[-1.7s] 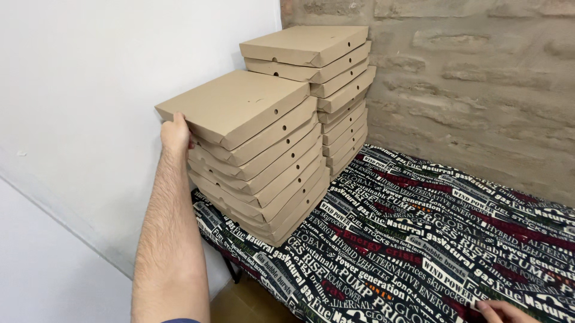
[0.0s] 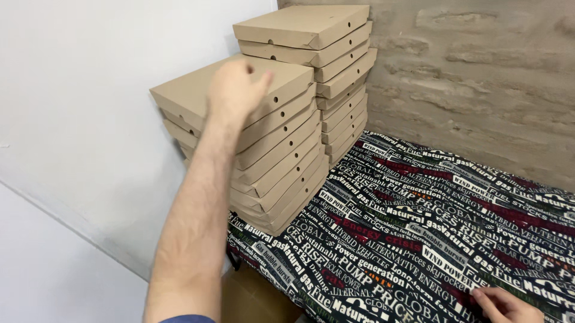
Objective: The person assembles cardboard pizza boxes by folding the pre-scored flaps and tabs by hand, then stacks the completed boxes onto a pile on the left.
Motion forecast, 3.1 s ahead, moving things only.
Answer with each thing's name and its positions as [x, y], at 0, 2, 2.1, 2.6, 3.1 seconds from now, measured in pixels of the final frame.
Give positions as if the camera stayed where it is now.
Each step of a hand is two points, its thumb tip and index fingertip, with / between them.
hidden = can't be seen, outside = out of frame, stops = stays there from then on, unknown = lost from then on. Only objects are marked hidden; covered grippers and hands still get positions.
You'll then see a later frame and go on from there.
brown cardboard pizza box: [304, 23] [216, 79] [219, 79] [228, 77] [232, 77]
left hand: [268, 73]/[251, 79] [194, 123]/[198, 102] [196, 123]/[201, 104] [223, 132]/[209, 100] [399, 278]/[404, 274]
right hand: [474, 293]/[473, 294] [482, 306]/[482, 304] [474, 307]/[473, 305] [468, 309]/[467, 307] [474, 312]/[476, 315]

